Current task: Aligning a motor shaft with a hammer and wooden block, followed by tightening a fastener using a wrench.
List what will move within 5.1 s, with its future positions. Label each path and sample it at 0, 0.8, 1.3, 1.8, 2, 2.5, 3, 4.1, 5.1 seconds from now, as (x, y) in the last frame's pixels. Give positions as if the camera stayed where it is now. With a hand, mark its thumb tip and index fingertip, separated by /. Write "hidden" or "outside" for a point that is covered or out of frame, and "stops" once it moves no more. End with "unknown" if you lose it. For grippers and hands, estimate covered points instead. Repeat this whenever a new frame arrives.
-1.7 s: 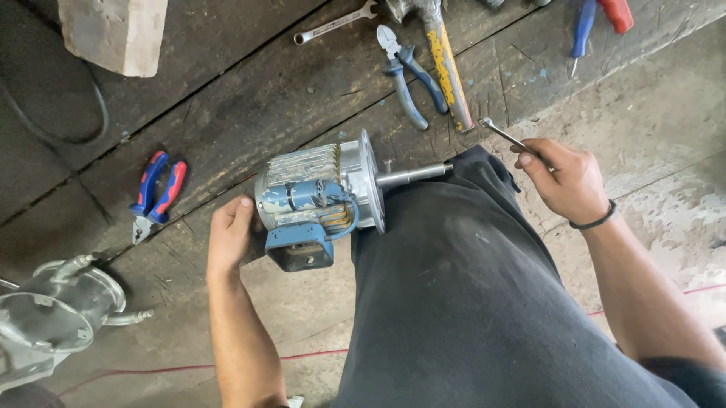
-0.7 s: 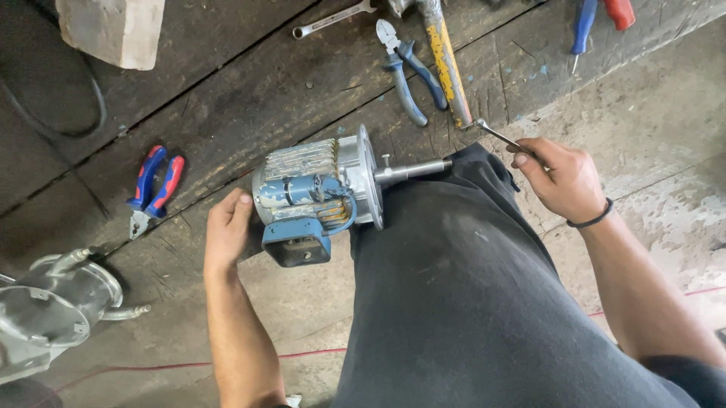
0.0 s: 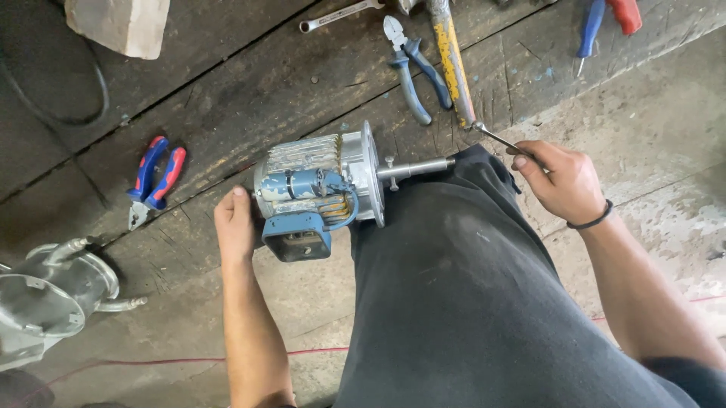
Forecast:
grey and blue electric motor: (318, 182) (315, 180) (315, 180) (327, 175) (327, 175) (325, 171) (324, 179) (329, 168) (327, 176)
silver combination wrench: (513, 146) (509, 147) (519, 147) (438, 141) (422, 122) (407, 136) (398, 145) (444, 182) (392, 138)
left hand: (238, 187)/(248, 205) (243, 188)/(247, 204) (242, 185)/(246, 207) (323, 241)/(328, 242) (406, 224)/(402, 214) (390, 168)/(409, 147) (390, 167)/(411, 144) (401, 160)/(415, 155) (405, 174)/(421, 156)
right hand: (519, 159)/(518, 148) (516, 160)/(516, 150) (521, 160)/(517, 148) (440, 145)/(442, 137) (427, 130)/(419, 122) (408, 142)/(393, 141) (400, 153)/(391, 149) (424, 179)/(417, 176) (395, 167)/(404, 130)

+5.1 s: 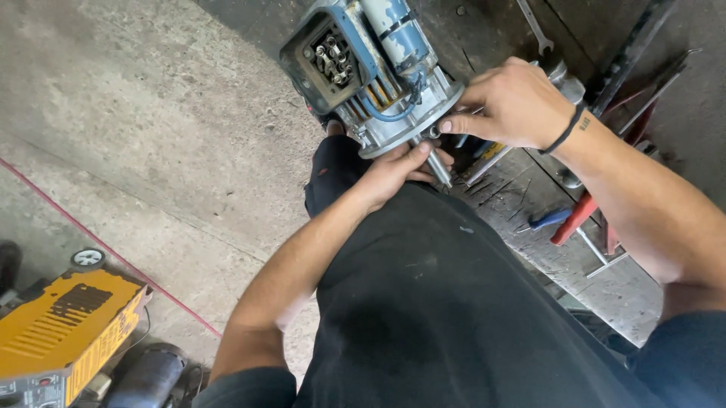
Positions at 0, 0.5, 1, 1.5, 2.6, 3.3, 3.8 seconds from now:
silver combination wrench: (464, 113) (459, 148) (466, 187) (458, 121) (493, 151) (461, 122) (461, 131)
left hand: (428, 145)/(444, 151) (424, 137)/(439, 144) (430, 137)/(440, 149) (421, 140)/(445, 149) (428, 152)/(440, 147) (426, 151)/(440, 149) (419, 162)/(414, 173)
right hand: (441, 131)/(470, 122) (453, 143)/(454, 163) (464, 183)/(454, 201) (458, 129)/(466, 122) (482, 162)/(486, 173) (445, 136)/(474, 129) (441, 146)/(466, 136)

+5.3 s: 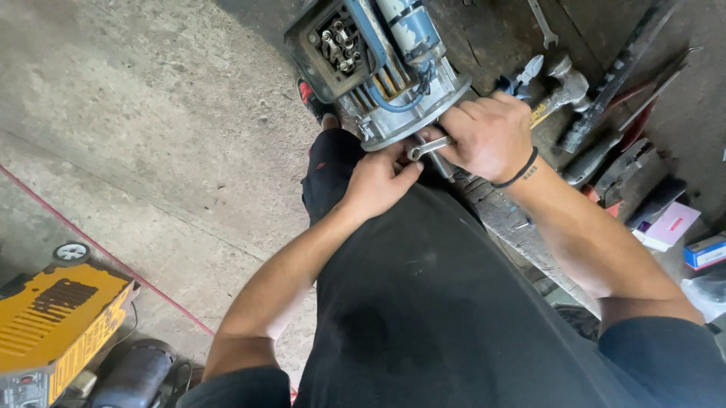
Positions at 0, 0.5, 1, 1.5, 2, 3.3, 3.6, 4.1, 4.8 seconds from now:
grey and blue electric motor: (387, 53) (387, 53) (383, 54) (384, 56) (385, 56) (461, 56) (456, 53) (461, 57) (453, 57)
silver combination wrench: (446, 142) (458, 139) (465, 109) (462, 110) (458, 115) (469, 170) (498, 182) (503, 146) (500, 143)
left hand: (417, 166)/(411, 156) (431, 154)/(430, 150) (426, 135)/(442, 131) (423, 132)/(441, 126) (424, 134)/(438, 123) (465, 131)/(465, 136) (448, 128)/(457, 139) (443, 124)/(467, 154) (450, 126)/(451, 163)
right hand: (423, 138)/(454, 131) (436, 150)/(457, 131) (453, 122)/(469, 115) (449, 121)/(461, 114) (445, 126)/(471, 123) (465, 165)/(454, 181) (492, 175)/(484, 198) (489, 139)/(498, 156) (475, 141)/(496, 152)

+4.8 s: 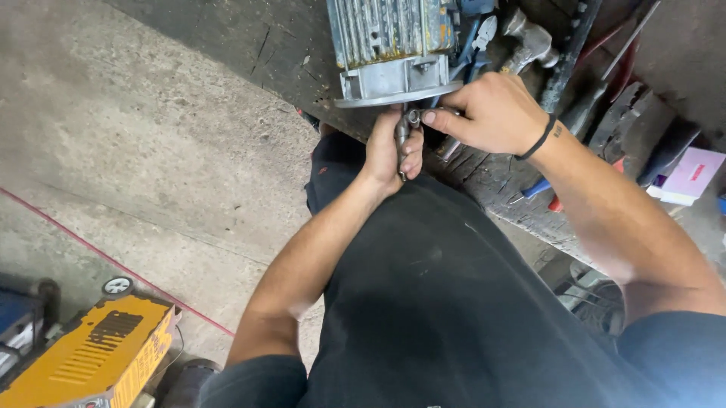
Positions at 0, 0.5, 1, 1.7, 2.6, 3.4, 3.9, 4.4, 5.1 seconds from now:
grey and blue electric motor: (392, 34) (400, 37) (402, 36) (407, 44) outside outside (379, 1) (372, 1) outside
silver combination wrench: (447, 113) (450, 109) (439, 134) (428, 147) (570, 99) stops
left hand: (399, 105)/(407, 143) (408, 101)/(418, 134) (405, 99)/(420, 127) (403, 105)/(415, 124) outside outside outside outside outside
right hand: (427, 116)/(456, 125) (424, 111)/(477, 125) (432, 133)/(436, 157) (429, 143)/(421, 163) (492, 154)/(491, 147) (385, 209)/(389, 207) (380, 212)/(384, 210) stops

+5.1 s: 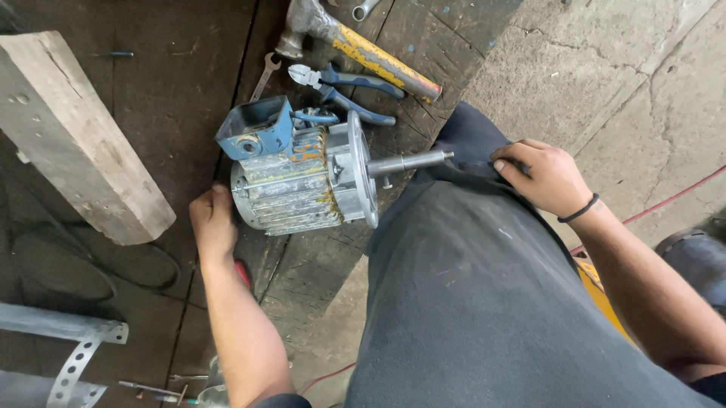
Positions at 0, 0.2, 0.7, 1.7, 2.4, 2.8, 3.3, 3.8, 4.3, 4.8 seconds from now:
left hand: (216, 190)/(230, 206) (226, 190)/(229, 185) (229, 189)/(232, 184) (226, 192)/(228, 181) (222, 193)/(232, 196) (225, 192)/(230, 188) (222, 189)/(232, 194) (223, 182)/(228, 192) (230, 188)/(237, 187) (224, 189)/(240, 186)

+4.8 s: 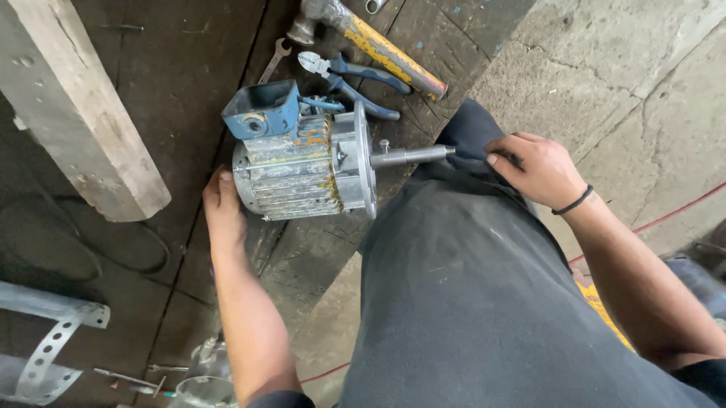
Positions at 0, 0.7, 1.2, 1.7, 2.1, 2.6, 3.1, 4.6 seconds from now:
grey and blue electric motor: (303, 164) (321, 164) (317, 150) (320, 146) (324, 143) (328, 135) (326, 144) (316, 160)
silver combination wrench: (375, 3) outside (425, 79) (412, 109) (404, 99) (415, 104) stops
left hand: (226, 173)/(242, 172) (352, 239)/(356, 241) (407, 173)/(398, 152) (404, 182)/(406, 156) (390, 172)/(400, 147) (390, 153)/(393, 137) (395, 168)/(394, 140) (396, 189)/(406, 192)
right hand: (490, 157)/(489, 149) (425, 5)/outside (416, 111)/(402, 105) (393, 161)/(395, 138) (387, 157)/(402, 124) (396, 153)/(417, 123) (393, 157)/(404, 128) (401, 158)/(408, 129)

